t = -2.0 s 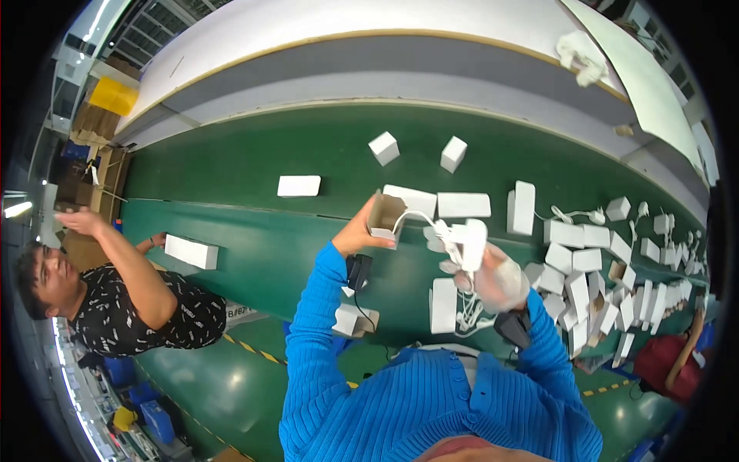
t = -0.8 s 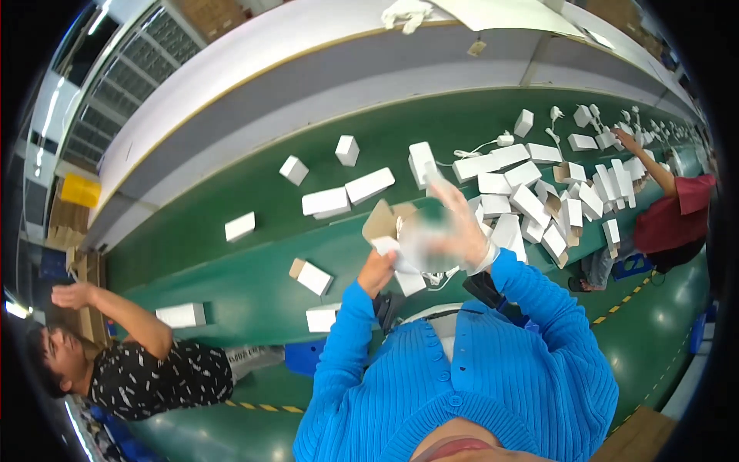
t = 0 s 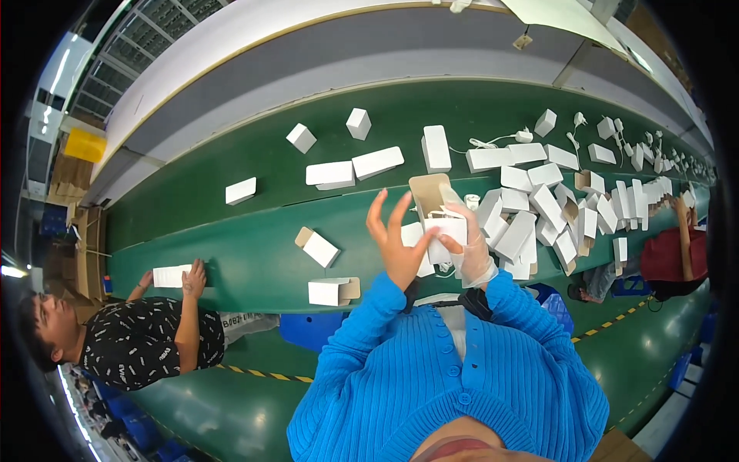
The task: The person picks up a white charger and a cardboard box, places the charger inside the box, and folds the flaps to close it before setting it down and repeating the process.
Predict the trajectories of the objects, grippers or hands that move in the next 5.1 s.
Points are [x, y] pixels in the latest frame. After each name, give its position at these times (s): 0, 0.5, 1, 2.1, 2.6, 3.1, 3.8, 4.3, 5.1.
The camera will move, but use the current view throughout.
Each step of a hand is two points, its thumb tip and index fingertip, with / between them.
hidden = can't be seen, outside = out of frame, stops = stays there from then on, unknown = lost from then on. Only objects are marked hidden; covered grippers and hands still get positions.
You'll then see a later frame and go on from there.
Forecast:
white cardboard box: [441, 222] [444, 223] [441, 233] [439, 245] [432, 249] [433, 100] [402, 106] stops
white cardboard box: [330, 174] [330, 174] [330, 174] [330, 174] [330, 174] [296, 192] [331, 160] [334, 181] [384, 236]
white cardboard box: [378, 162] [378, 162] [378, 162] [378, 162] [378, 162] [378, 162] [344, 162] [360, 196] [390, 265]
white charger with cable: [523, 136] [523, 136] [523, 136] [523, 136] [523, 136] [523, 136] [483, 127] [481, 112] [504, 168]
left hand: [431, 226]/[428, 207] [439, 233]/[445, 217] [443, 222]/[441, 208] [440, 239]/[424, 203] [433, 236]/[416, 208] [290, 213]/[290, 182] [334, 207]/[331, 184] [353, 236]/[347, 205] [454, 214]/[484, 239]
right hand: [436, 240]/[445, 205] [437, 237]/[457, 194] [433, 240]/[440, 202] [451, 237]/[440, 214] [442, 240]/[423, 208] [443, 113]/[428, 89] [489, 153]/[484, 139] [478, 135]/[481, 127] [518, 165]/[496, 157]

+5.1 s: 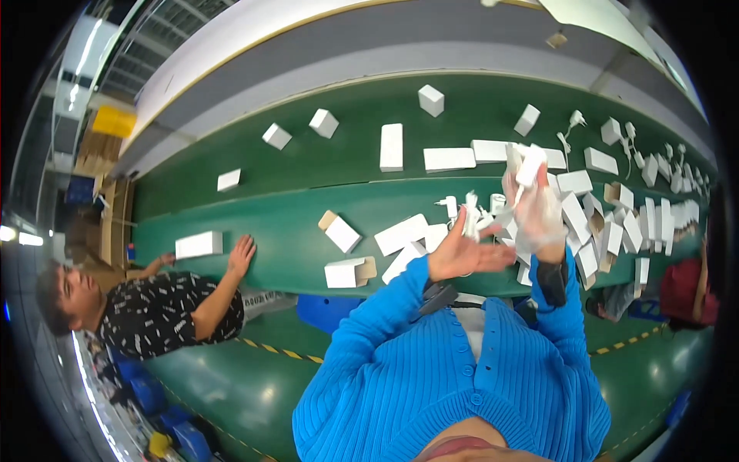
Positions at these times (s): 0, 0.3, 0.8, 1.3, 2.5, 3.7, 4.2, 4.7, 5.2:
white cardboard box: [449, 158] [449, 158] [449, 158] [428, 168] [468, 205] [485, 204] [487, 217] [478, 223] [477, 220]
white charger with cable: [529, 167] [481, 226] [479, 212] [510, 188] hidden [485, 196] hidden hidden hidden
left hand: [477, 212]/[506, 241] [428, 176]/[459, 173] [458, 179]/[469, 174] [421, 193]/[417, 158] [470, 231]/[474, 189] [471, 203]/[469, 183] [474, 223]/[483, 211] [477, 224]/[460, 193] [482, 238]/[462, 180]
right hand: [546, 166]/[524, 156] [483, 233]/[483, 197] [472, 219]/[468, 205] [507, 198]/[508, 184] [479, 225]/[469, 203] [479, 226]/[495, 190] [480, 227]/[499, 194] [475, 226]/[492, 208] [490, 211]/[489, 200]

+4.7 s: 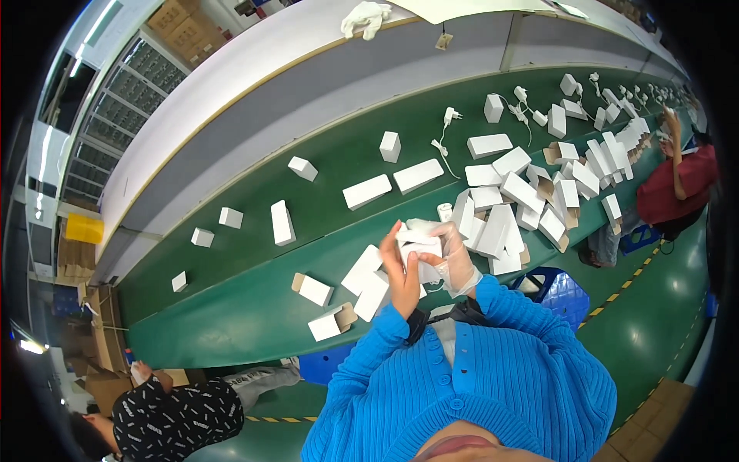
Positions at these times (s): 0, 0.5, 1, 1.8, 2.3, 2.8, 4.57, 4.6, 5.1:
white cardboard box: [421, 249] [420, 246] [419, 252] [416, 249] [411, 250] [401, 257] [282, 195] stops
left hand: [421, 250]/[397, 227] [433, 260]/[398, 214] [431, 266]/[400, 216] [432, 261]/[400, 216] [430, 260]/[402, 220] [417, 266]/[403, 234] [422, 231]/[412, 228] [429, 231]/[418, 227] [440, 243]/[436, 242]
right hand: [421, 253]/[432, 231] [431, 233]/[428, 224] [430, 231]/[414, 213] [434, 236]/[418, 214] [426, 243]/[409, 218] [424, 248]/[404, 226] [430, 172]/[385, 171] [433, 172]/[389, 172] [440, 177]/[420, 161]

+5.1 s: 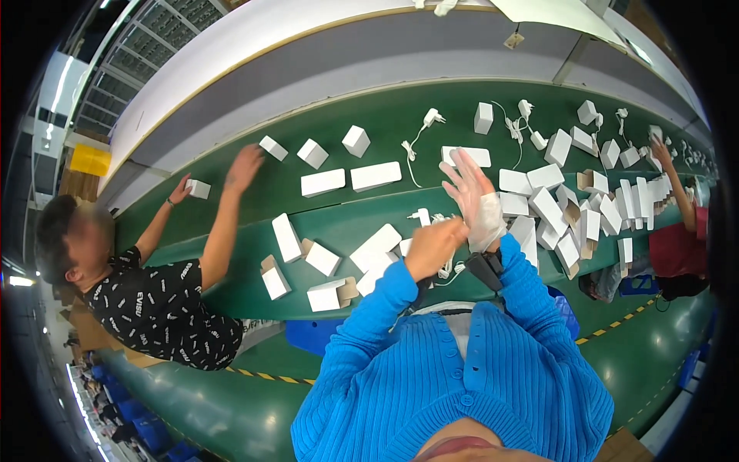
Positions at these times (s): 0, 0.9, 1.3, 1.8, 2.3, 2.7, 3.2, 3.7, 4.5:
white cardboard box: [323, 181] [310, 193] [356, 216] [372, 222] stops
white cardboard box: [375, 176] [375, 176] [375, 176] [396, 173] [406, 185] [406, 185] [408, 191] [414, 188] [437, 214]
white charger with cable: [432, 117] [432, 117] [411, 100] [471, 84] [506, 148] [485, 194] [512, 203] [486, 208] hidden
left hand: [462, 229]/[459, 228] [301, 208]/[301, 188] [346, 252]/[343, 214] [391, 203]/[383, 180] [432, 169]/[457, 172] [438, 170]/[450, 172] [396, 204]/[391, 171] [399, 208]/[400, 177] [436, 245]/[443, 205]
right hand: [478, 166]/[460, 147] [438, 149]/[444, 151] [413, 131]/[432, 123] [476, 117]/[466, 117] [488, 179]/[471, 169] [455, 226]/[454, 208] [480, 222]/[484, 211] [476, 230]/[477, 211] [462, 229]/[450, 216]

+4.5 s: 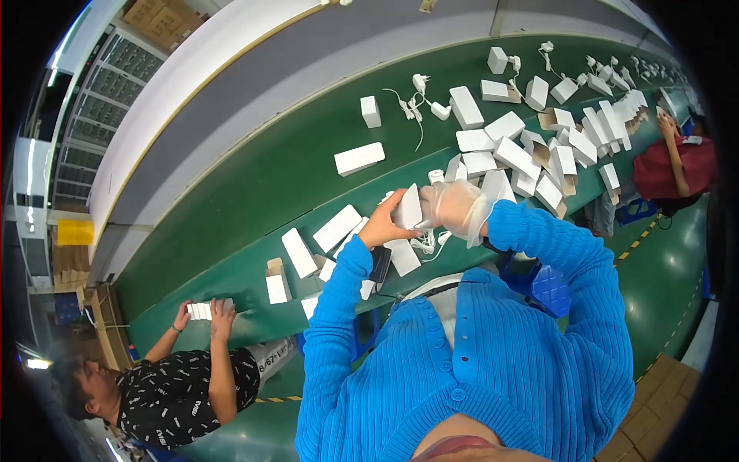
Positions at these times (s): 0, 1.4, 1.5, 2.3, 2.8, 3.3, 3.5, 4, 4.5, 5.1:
white cardboard box: [408, 208] [421, 234] [418, 236] [410, 237] [407, 244] [391, 240] [390, 239] [380, 236] [271, 178] [250, 189]
white charger with cable: [419, 82] [419, 82] [419, 82] [419, 82] [419, 82] [419, 82] [419, 82] [419, 82] [419, 82] [321, 67]
left hand: [418, 237]/[414, 193] [424, 241]/[422, 219] [420, 243]/[419, 222] [418, 239]/[385, 200] [428, 255]/[383, 197] [417, 249]/[373, 197] [413, 247]/[373, 195] [403, 240]/[370, 195] [283, 181]/[264, 181] [352, 192]/[365, 188]
right hand: [440, 214]/[424, 204] [427, 246]/[434, 207] [424, 250]/[429, 213] [416, 235]/[426, 218] [421, 227]/[403, 207] [408, 232]/[394, 205] [409, 231]/[384, 208] [405, 237]/[377, 213] [387, 125]/[398, 116] [383, 98]/[377, 104]

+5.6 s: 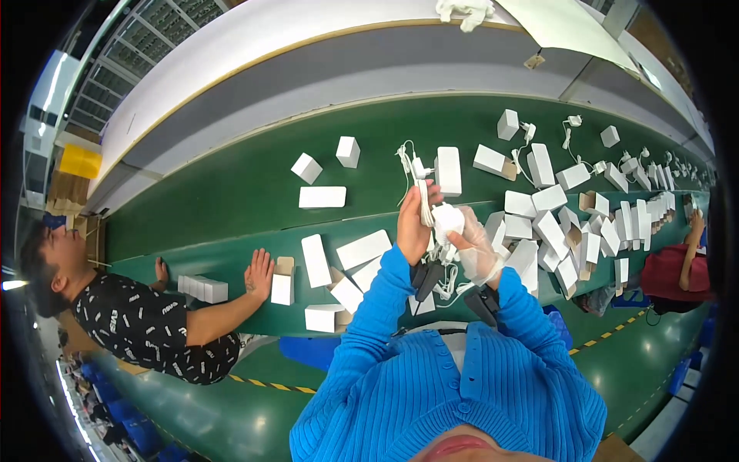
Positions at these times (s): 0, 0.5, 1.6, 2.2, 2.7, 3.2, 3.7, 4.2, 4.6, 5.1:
white cardboard box: [322, 196] [322, 196] [392, 227] [410, 245] [438, 237] [444, 243] [448, 247] [451, 245] [443, 254] [436, 266]
white charger with cable: [447, 221] [460, 212] hidden [418, 233] [449, 229] [451, 232] hidden hidden hidden hidden
left hand: [406, 190]/[429, 183] [365, 202]/[364, 179] [402, 255]/[398, 207] [409, 253]/[411, 222] [423, 229]/[425, 209] [429, 244]/[422, 209] [436, 253]/[444, 233] [453, 267]/[427, 200] [451, 272]/[428, 209] [446, 269]/[423, 215]
right hand: [449, 225]/[443, 202] [457, 212]/[451, 201] [417, 240]/[403, 220] [436, 259]/[445, 208] [427, 260]/[453, 192] [434, 258]/[464, 196] [431, 266]/[457, 211] [444, 245]/[459, 227] [451, 242]/[438, 209] [445, 254]/[429, 220]

